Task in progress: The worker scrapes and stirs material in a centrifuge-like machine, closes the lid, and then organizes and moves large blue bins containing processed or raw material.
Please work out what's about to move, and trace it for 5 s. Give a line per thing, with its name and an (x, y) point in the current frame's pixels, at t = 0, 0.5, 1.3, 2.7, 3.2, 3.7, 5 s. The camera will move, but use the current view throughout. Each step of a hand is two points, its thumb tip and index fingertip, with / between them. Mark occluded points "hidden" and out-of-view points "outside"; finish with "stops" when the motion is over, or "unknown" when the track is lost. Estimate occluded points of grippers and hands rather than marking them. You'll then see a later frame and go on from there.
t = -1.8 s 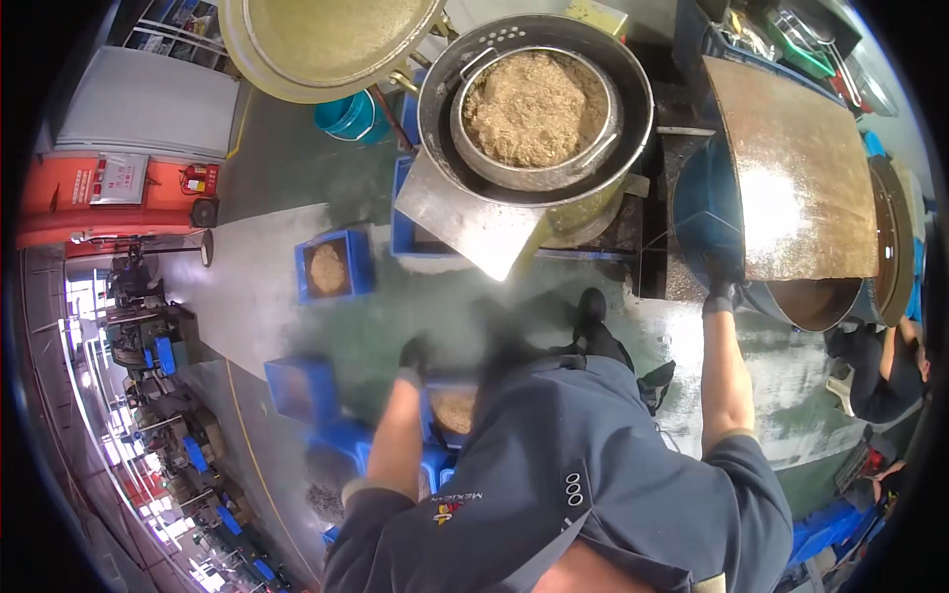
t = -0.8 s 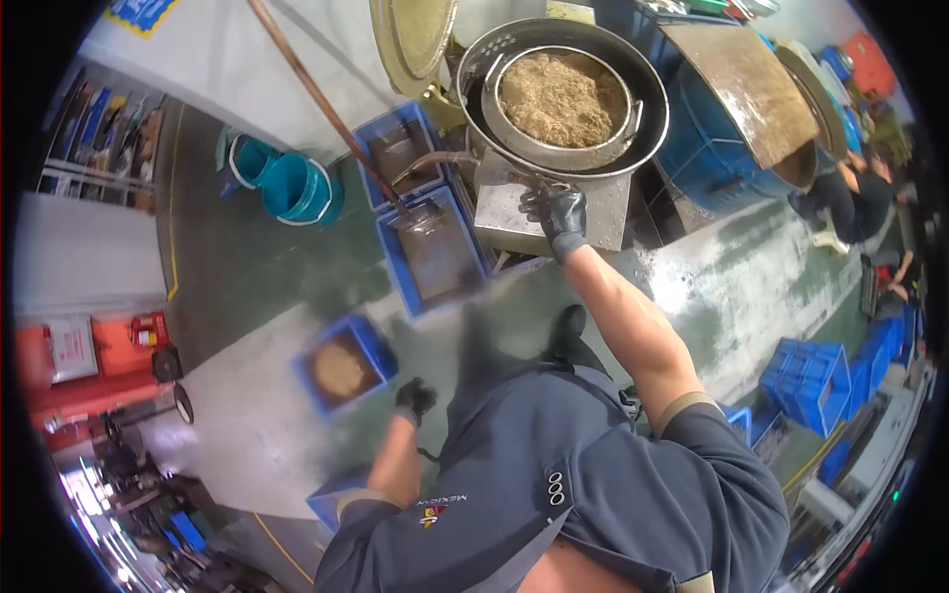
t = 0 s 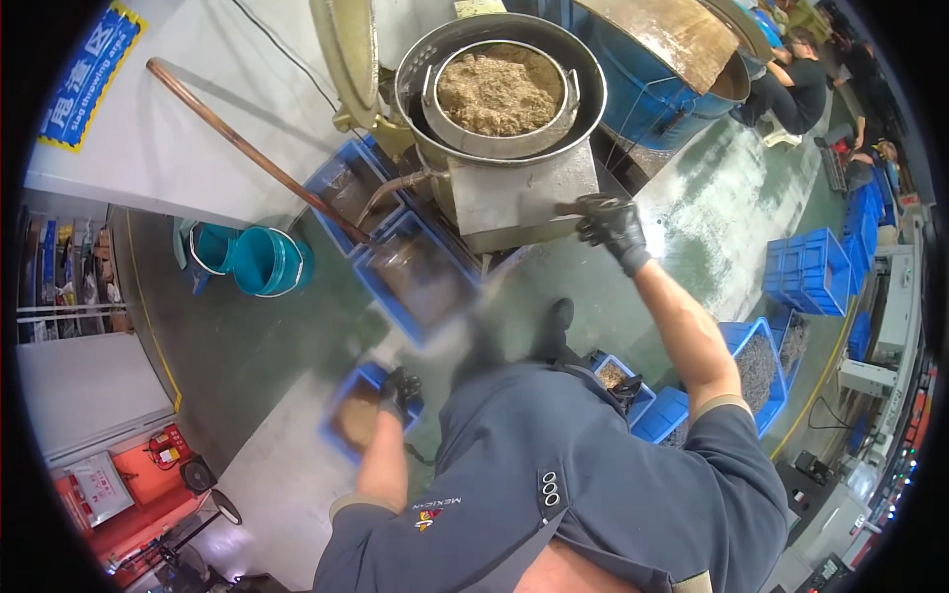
wooden-handled metal scraper: (560, 209) (583, 176) (601, 213) (587, 174) (528, 95) (503, 97) (529, 84)
left hand: (397, 371)/(408, 368) (403, 352)/(411, 352) (394, 332)/(410, 333) (382, 337)/(400, 332) (431, 390)/(438, 391) (444, 373)/(450, 373) (489, 135)/(472, 131)
right hand: (586, 204)/(581, 201) (603, 169)/(597, 170) (630, 212)/(623, 205) (627, 205)/(608, 197) (557, 97)/(555, 96) (525, 92)/(522, 84) (551, 78)/(542, 80)

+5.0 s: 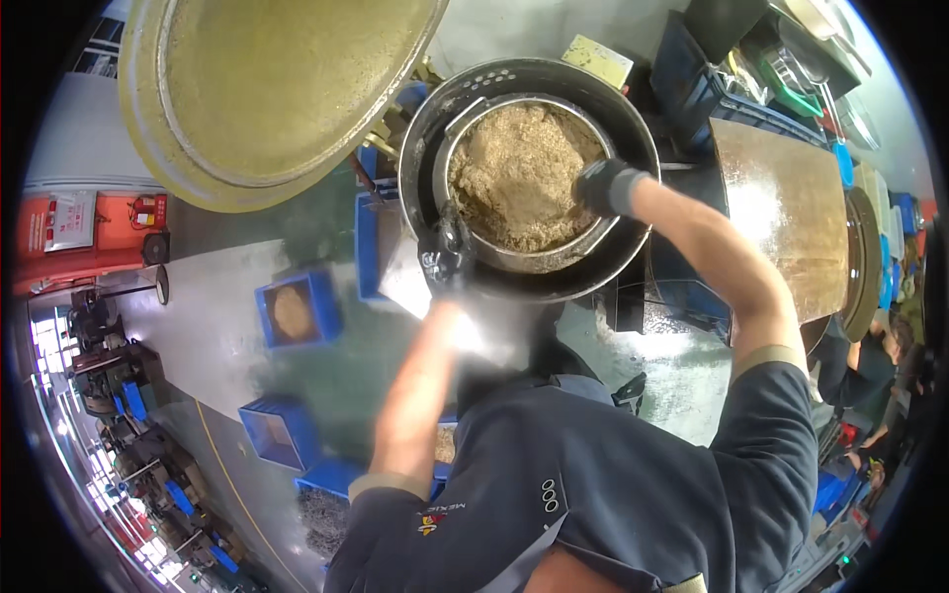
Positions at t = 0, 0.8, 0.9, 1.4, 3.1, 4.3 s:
wooden-handled metal scraper: (564, 190) (590, 134) (588, 135) (579, 130) (495, 176) (547, 119)
steel two-handled basket of metal chips: (528, 181) (526, 180) (517, 182) (510, 180) (506, 186) (522, 180)
right hand: (591, 202)/(584, 195) (599, 123)/(607, 119) (604, 135)/(614, 129) (595, 126)/(604, 135) (512, 170)/(514, 172) (547, 124)/(544, 134)

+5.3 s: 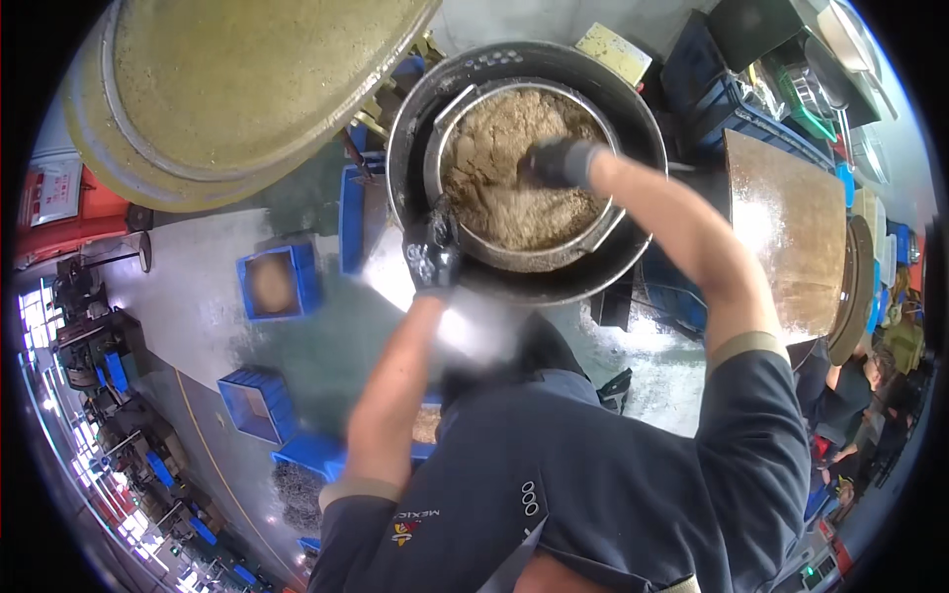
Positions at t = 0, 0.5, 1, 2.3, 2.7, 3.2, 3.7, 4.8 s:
wooden-handled metal scraper: (519, 172) (535, 161) (565, 172) (537, 153) (528, 125) (541, 96) (611, 125) (564, 217)
right hand: (533, 176)/(531, 170) (566, 160)/(559, 156) (595, 166)/(596, 158) (560, 173)/(558, 156) (534, 125)/(546, 129) (549, 101)/(563, 99) (619, 131)/(619, 130) (573, 223)/(592, 227)

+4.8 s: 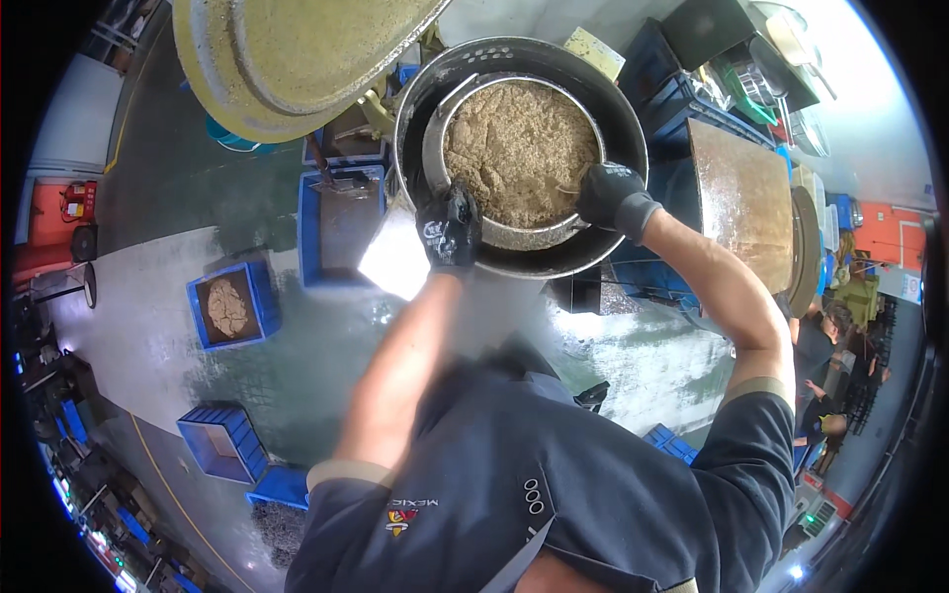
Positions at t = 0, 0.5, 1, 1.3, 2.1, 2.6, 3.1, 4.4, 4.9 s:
wooden-handled metal scraper: (569, 191) (497, 183) (512, 133) (524, 118) (580, 124) (573, 178) (597, 208) (659, 218) (659, 211)
steel two-handled basket of metal chips: (516, 160) (520, 156) (519, 155) (532, 153) (528, 151) (525, 151) (524, 150) (545, 155) (545, 155)
left hand: (466, 195)/(462, 181) (467, 198)/(461, 188) (459, 205)/(455, 189) (467, 199)/(460, 182) (457, 173)/(442, 158) (511, 111)/(470, 81) (512, 114)/(487, 95) (565, 250)/(569, 251) (510, 259)/(522, 255)
right hand: (580, 195)/(594, 199) (498, 185)/(517, 190) (521, 139)/(532, 147) (532, 112)/(535, 116) (610, 142)/(607, 134) (618, 199)/(609, 193) (636, 231)/(626, 216) (693, 255)/(680, 246) (695, 252)/(681, 243)

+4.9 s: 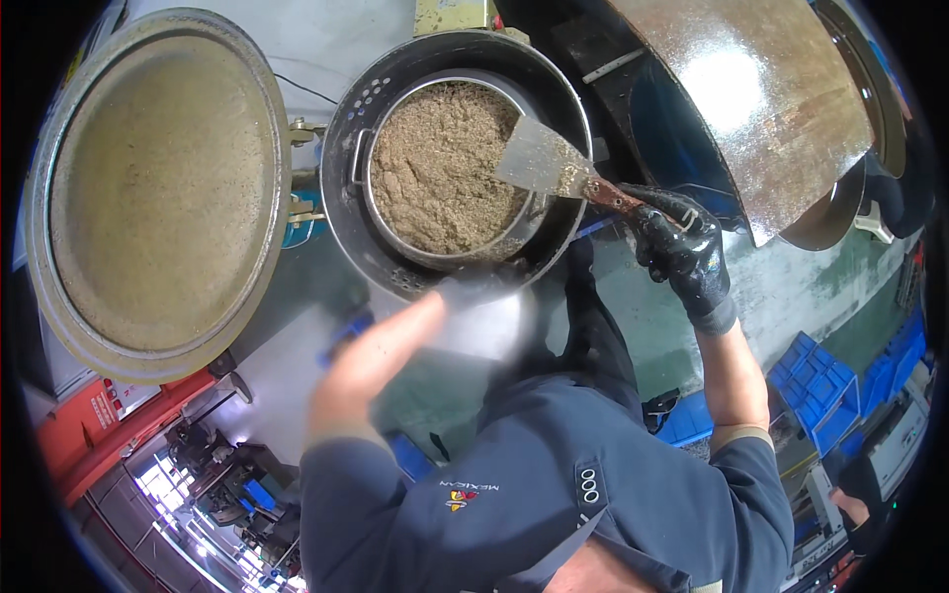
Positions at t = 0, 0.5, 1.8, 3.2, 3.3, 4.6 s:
wooden-handled metal scraper: (572, 175) (594, 158) (568, 150) (531, 174) (540, 173) (629, 279)
steel two-handled basket of metal chips: (452, 169) (452, 169) (452, 169) (440, 178) (447, 172) (436, 189)
left hand: (504, 266)/(517, 255) (509, 250)/(510, 240) (482, 275)/(493, 274) (406, 231)/(406, 217) (418, 244)/(414, 230) (428, 244)/(428, 240)
right hand: (651, 207)/(637, 194) (673, 195)/(655, 183) (649, 190)/(632, 180) (580, 196)/(558, 168) (592, 195)/(566, 169) (673, 329)/(669, 300)

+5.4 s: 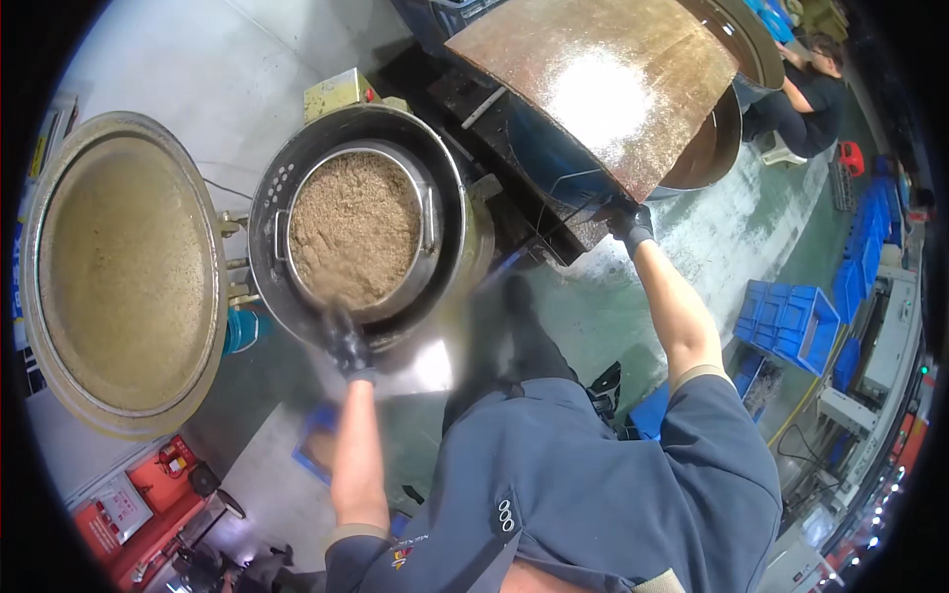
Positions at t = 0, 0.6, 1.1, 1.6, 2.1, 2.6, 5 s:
steel two-handled basket of metal chips: (359, 230) (346, 238) (340, 259) (335, 243) (360, 233) (374, 226) (326, 237)
left hand: (344, 310)/(334, 302) (348, 316)/(335, 306) (343, 315)/(335, 303) (335, 309)/(329, 302) (309, 213)/(291, 208) (323, 260)/(301, 258) unknown
right hand: (601, 216)/(607, 218) (619, 204)/(615, 219) (618, 194)/(613, 201) (612, 194)/(606, 191) (631, 308)/(632, 323) (657, 425)/(658, 423) (640, 269)/(637, 283)

